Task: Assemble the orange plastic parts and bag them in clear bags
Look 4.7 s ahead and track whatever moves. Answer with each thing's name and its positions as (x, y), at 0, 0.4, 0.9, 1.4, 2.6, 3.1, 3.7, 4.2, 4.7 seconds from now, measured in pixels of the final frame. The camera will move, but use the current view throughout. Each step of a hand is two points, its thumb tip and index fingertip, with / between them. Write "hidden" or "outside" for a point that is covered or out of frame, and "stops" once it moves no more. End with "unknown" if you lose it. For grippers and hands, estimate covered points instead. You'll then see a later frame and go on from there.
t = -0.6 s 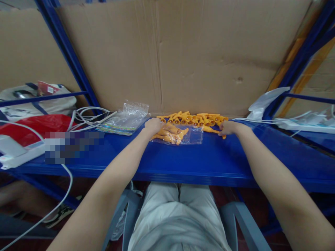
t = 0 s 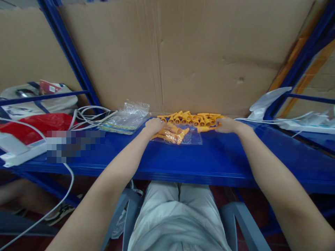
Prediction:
clear plastic bag filled with orange parts: (177, 135) (177, 133) (179, 133) (178, 132) (180, 132) (179, 132) (178, 134) (180, 132) (182, 129)
orange plastic part: (207, 129) (203, 128) (196, 130) (193, 128) (187, 126) (186, 127) hidden hidden hidden
left hand: (163, 121)/(158, 123) (163, 122)/(160, 124) (166, 120)/(163, 124) (167, 120)/(164, 125) (176, 120)/(175, 123) (175, 121)/(176, 123) (172, 118)/(168, 124) (176, 121)/(171, 133) (172, 118)/(170, 122)
right hand: (217, 130)/(215, 129) (212, 128)/(208, 126) (203, 128)/(199, 128) (195, 130)/(194, 131) (196, 122)/(197, 121) (196, 127)/(197, 123) (194, 130)/(193, 125) (193, 131)/(193, 128) (194, 127)/(195, 124)

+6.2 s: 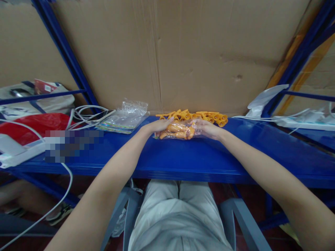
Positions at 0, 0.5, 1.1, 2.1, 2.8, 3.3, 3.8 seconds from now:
clear plastic bag filled with orange parts: (178, 130) (178, 131) (179, 133) (182, 141) (185, 137) stops
left hand: (176, 118)/(171, 129) (177, 125)/(169, 130) (172, 125)/(178, 125) (178, 125)/(178, 126) (174, 122)/(172, 122) (171, 125)/(171, 122) (168, 125)/(171, 128)
right hand: (190, 128)/(190, 124) (187, 131)/(187, 128) (189, 121)/(193, 127) (197, 128)/(198, 129) (194, 120)/(199, 121) (195, 125)/(196, 123) (196, 121)/(197, 127)

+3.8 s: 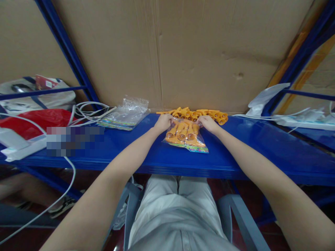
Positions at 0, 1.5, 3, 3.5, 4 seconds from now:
clear plastic bag filled with orange parts: (185, 135) (180, 137) hidden (268, 126) (272, 127)
left hand: (168, 122)/(172, 125) (171, 115)/(174, 120) (168, 117)/(174, 113) (172, 121)/(176, 122) (165, 113)/(166, 112)
right hand: (197, 119)/(197, 124) (177, 121)/(176, 124) unknown

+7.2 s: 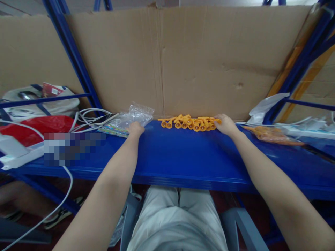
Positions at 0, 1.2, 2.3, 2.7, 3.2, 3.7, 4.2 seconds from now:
clear plastic bag with colorful header: (133, 119) (191, 125) (179, 127) (174, 126) stops
orange plastic part: hidden hidden (213, 121) (211, 119) (216, 116) (212, 109) (198, 109)
left hand: (148, 127)/(140, 124) (176, 132)/(175, 135) (173, 135)/(167, 138) (170, 135)/(165, 137) stops
right hand: (215, 121)/(211, 119) (223, 122)/(222, 118) (215, 124)/(218, 121) (217, 123)/(217, 116) (220, 118)/(221, 112) (216, 110)/(219, 104) (204, 108)/(205, 104)

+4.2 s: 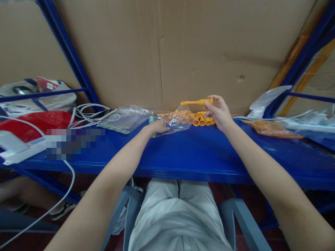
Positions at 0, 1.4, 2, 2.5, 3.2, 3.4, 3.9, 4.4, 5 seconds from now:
clear plastic bag with colorful header: (173, 121) (171, 120) (171, 119) (167, 120) (156, 124) (156, 124) (160, 123) (165, 123) (166, 122)
orange plastic part: (198, 102) (195, 121) (202, 113) (197, 122) (186, 128) (186, 128) (185, 127) (188, 121) (185, 128)
left hand: (169, 128)/(164, 132) (169, 128)/(164, 132) (179, 129)/(174, 132) (176, 129)/(168, 133) (178, 126)/(174, 131) (175, 126)/(172, 131) (178, 124)/(176, 128) (180, 122)/(179, 126) (181, 123)/(181, 127)
right hand: (203, 102)/(205, 98) (199, 120)/(200, 116) (209, 114)/(206, 110) (202, 121)/(202, 118) (193, 128)/(190, 124) (193, 129)/(190, 125) (190, 129)/(189, 125) (186, 123)/(188, 122) (187, 131)/(182, 128)

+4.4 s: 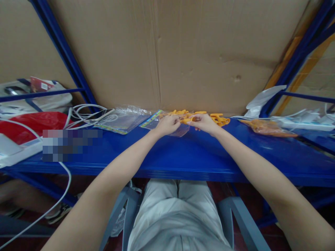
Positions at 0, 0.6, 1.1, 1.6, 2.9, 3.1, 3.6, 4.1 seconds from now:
clear plastic bag with colorful header: (163, 123) (163, 123) (164, 123) (166, 124) (179, 126) (180, 126) (183, 129) (184, 129)
orange plastic part: (186, 121) (183, 128) (184, 130) (177, 127) (183, 128) (183, 128) (183, 132) (187, 131)
left hand: (178, 122)/(177, 126) (179, 123)/(179, 127) (181, 125)/(180, 129) (150, 115)/(143, 111) (164, 129)/(170, 126) (165, 128)/(168, 124) (159, 130)/(162, 123) (161, 130)/(163, 123)
right hand: (184, 123)/(185, 122) (185, 131)/(180, 128) (183, 134)/(178, 131) (183, 131)/(180, 129) (186, 131)/(183, 129) (187, 131)/(181, 126) (190, 135)/(185, 130) (194, 135)/(190, 133)

